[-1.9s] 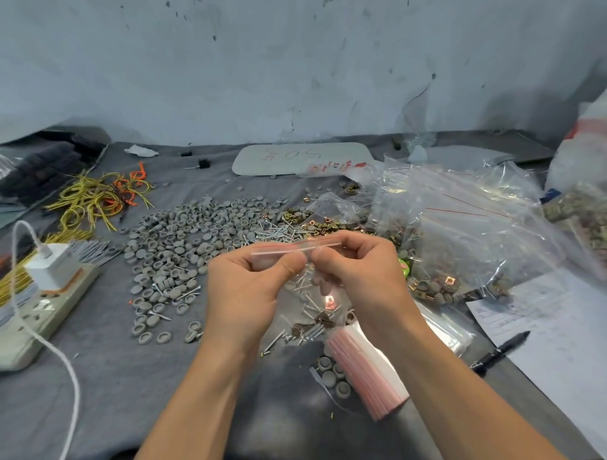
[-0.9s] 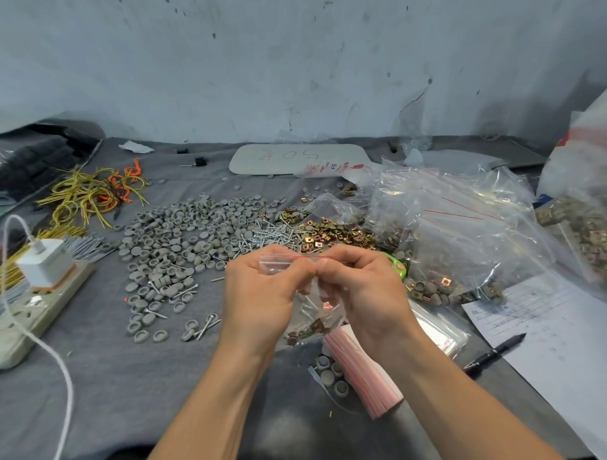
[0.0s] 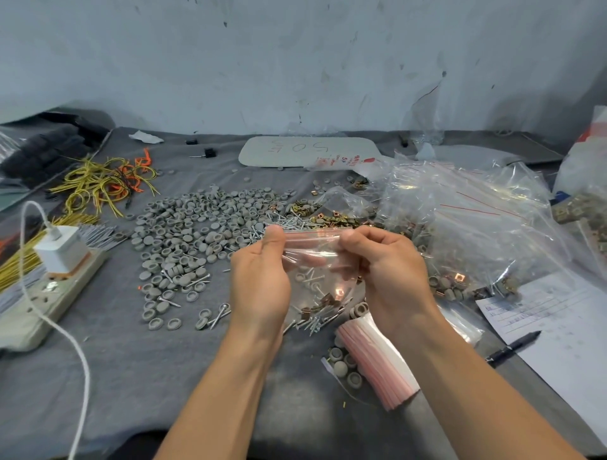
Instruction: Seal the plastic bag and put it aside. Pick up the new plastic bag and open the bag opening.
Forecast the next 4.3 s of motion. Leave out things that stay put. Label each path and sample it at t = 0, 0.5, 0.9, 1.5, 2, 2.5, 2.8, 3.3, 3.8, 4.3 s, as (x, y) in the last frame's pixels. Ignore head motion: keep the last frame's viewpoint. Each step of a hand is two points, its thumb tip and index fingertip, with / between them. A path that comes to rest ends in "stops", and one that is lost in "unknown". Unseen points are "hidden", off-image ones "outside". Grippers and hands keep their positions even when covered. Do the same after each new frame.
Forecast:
clear zip bag of hardware: (316, 277) (405, 246) (474, 254) (478, 231) (486, 236) stops
clear zip bag with red seal line: hidden hidden hidden hidden (399, 342) (397, 341) (450, 287) (412, 252) (305, 264) (293, 251)
left hand: (270, 223)/(311, 243) (374, 183)/(385, 200) (481, 289)/(467, 263) (455, 238)/(453, 225) (357, 266)/(365, 238) (359, 314)/(368, 299) (388, 328)/(394, 327) (364, 265)/(359, 247) (280, 250)/(280, 251) (321, 264)/(304, 257)
right hand: (335, 238)/(335, 249) (441, 218)/(433, 227) (513, 244)/(527, 215) (450, 266)/(461, 225) (417, 286)/(412, 276) (387, 312)/(380, 317) (448, 268)/(432, 272) (420, 221)/(419, 226) (340, 257)/(334, 253) (301, 230)/(293, 256)

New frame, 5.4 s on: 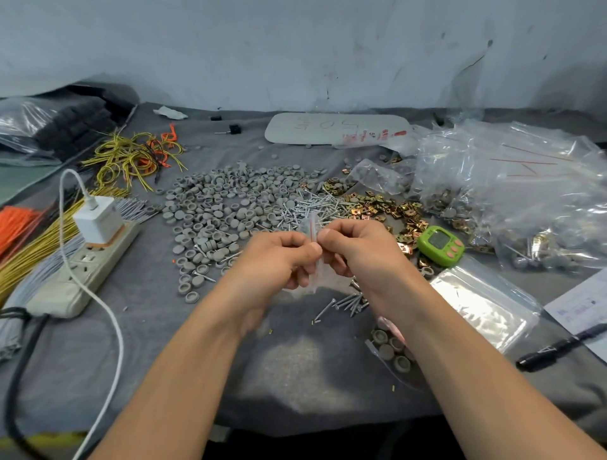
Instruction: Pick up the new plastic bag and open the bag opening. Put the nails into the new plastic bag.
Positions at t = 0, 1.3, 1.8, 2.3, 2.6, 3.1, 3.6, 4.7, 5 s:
clear zip bag with red seal line: (312, 251) (280, 212) (276, 230) (280, 254) (279, 257) (297, 267) (273, 238) (299, 262) (288, 248)
silver nail: (323, 310) (323, 310) (323, 310) (323, 310) (321, 313) (310, 258) hidden hidden hidden
left hand: (316, 254)/(314, 263) (316, 256)/(330, 251) (287, 266)/(306, 221) (277, 272)/(280, 227) (291, 277)/(276, 231) (305, 289)/(294, 232) (293, 255)/(275, 222) (311, 279)/(307, 246) (311, 265)/(296, 233)
right hand: (317, 239)/(317, 251) (300, 252)/(293, 233) (301, 240)/(288, 248) (305, 254)/(290, 245) (339, 300)/(321, 303) (316, 256)/(318, 261) (334, 254)/(323, 248) (299, 250)/(280, 249) (307, 247)/(291, 231)

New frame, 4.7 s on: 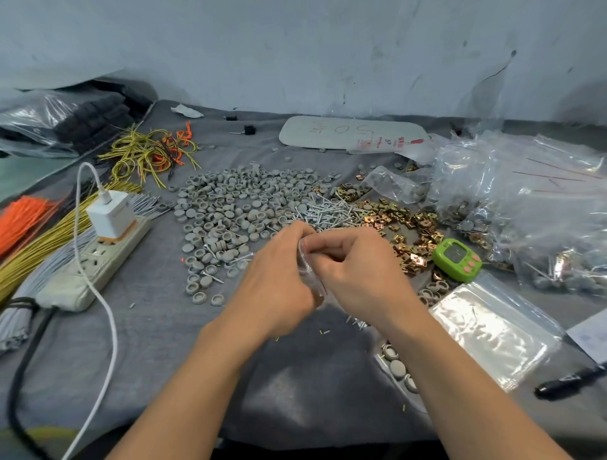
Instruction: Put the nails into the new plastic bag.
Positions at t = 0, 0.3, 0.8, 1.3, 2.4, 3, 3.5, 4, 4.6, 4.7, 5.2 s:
clear zip bag with red seal line: (310, 268) (300, 254) (281, 231) (306, 270) (278, 234) (291, 245) (305, 254) (316, 251) (289, 247) (294, 251) (319, 270)
silver nail: hidden (354, 312) (352, 313) (325, 260) hidden hidden hidden hidden hidden hidden hidden
left hand: (322, 287)/(319, 253) (323, 273)/(309, 239) (298, 254)/(289, 218) (305, 280)/(312, 241) (292, 250)/(272, 198) (296, 260)/(284, 204) (314, 274)/(303, 204) (338, 276)/(322, 206) (291, 256)/(279, 197) (295, 263)/(288, 202) (332, 283)/(325, 207)
right hand: (311, 256)/(292, 254) (320, 253)/(305, 236) (367, 299)/(350, 301) (340, 257)/(340, 266) (369, 279)/(361, 275) (369, 255)/(371, 245) (368, 249)/(361, 245) (329, 222)/(326, 226) (365, 287)/(369, 293) (357, 275)/(362, 281) (312, 258)/(310, 255)

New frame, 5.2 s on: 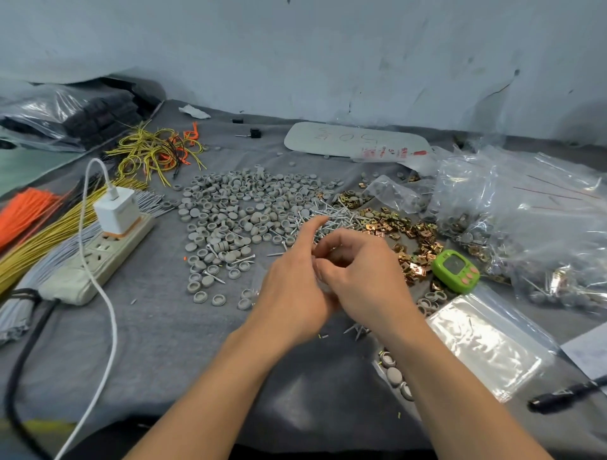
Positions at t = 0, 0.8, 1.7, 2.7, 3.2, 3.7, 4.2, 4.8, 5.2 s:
clear zip bag with red seal line: (321, 275) (301, 252) (260, 225) (236, 246) (239, 249) (206, 229) (242, 258) (200, 227) (195, 235)
left hand: (332, 288)/(329, 213) (332, 267)/(313, 250) (283, 240)/(271, 218) (246, 254)/(236, 245) (256, 268)/(253, 242) (225, 238)/(208, 220) (248, 274)/(242, 242) (225, 247)/(202, 211) (209, 251)/(192, 207)
right hand: (314, 263)/(312, 260) (362, 282)/(358, 287) (307, 234)/(295, 227) (265, 235)/(264, 222) (234, 244)/(222, 226) (276, 275)/(261, 276) (274, 262)/(267, 261) (270, 251)/(259, 249) (252, 276)/(248, 276)

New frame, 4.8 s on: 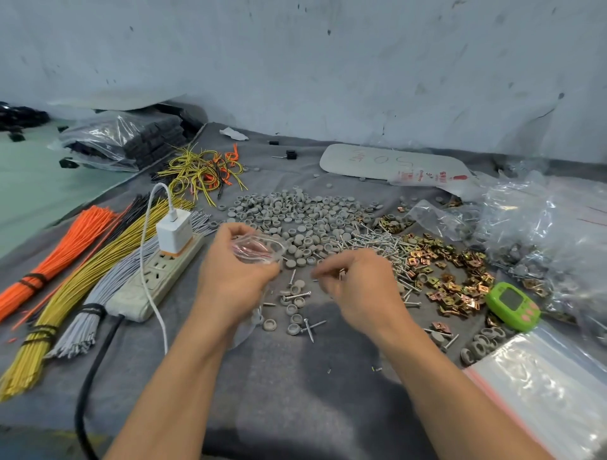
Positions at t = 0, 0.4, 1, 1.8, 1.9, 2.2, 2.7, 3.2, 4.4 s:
clear zip bag with red seal line: (256, 251) (251, 259) (282, 276) (242, 243) (250, 247) (283, 267) (261, 256) (250, 251) (258, 257)
left hand: (278, 272)/(259, 236) (262, 274)/(250, 232) (290, 295)/(296, 248) (267, 261)/(241, 215) (273, 265)/(248, 218) (294, 284)/(289, 241) (283, 276)/(266, 230) (272, 268)/(250, 224) (271, 273)/(255, 228)
right hand: (318, 277)/(309, 274) (299, 301)/(295, 300) (286, 280)/(281, 279) (300, 298)/(289, 296) (299, 293)/(294, 295) (295, 267)/(299, 259) (308, 283)/(302, 283) (301, 312)/(303, 318) (291, 319)/(280, 320)

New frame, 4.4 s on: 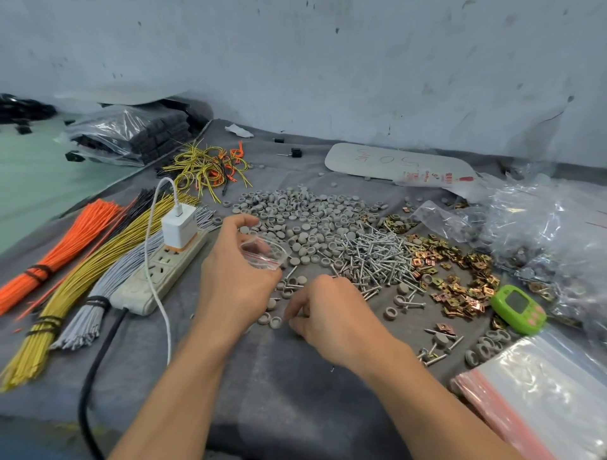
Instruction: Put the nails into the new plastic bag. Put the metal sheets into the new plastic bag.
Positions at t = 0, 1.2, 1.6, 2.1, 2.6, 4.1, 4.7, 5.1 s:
clear zip bag with red seal line: (263, 253) (345, 274) (368, 277) (354, 277) (355, 279) (385, 288) (361, 268) (380, 284)
left hand: (275, 270)/(261, 224) (375, 300)/(356, 265) (377, 297)/(370, 264) (366, 297)/(359, 264) (363, 297)/(358, 260) (402, 314)/(398, 274) (368, 285)/(364, 257) (387, 301)/(384, 265)
right hand: (294, 316)/(283, 317) (361, 267)/(347, 262) (449, 297)/(438, 269) (437, 302)/(439, 300) (443, 296)/(432, 298) (380, 276)/(377, 276) (423, 316)/(420, 318) (413, 298)/(413, 287)

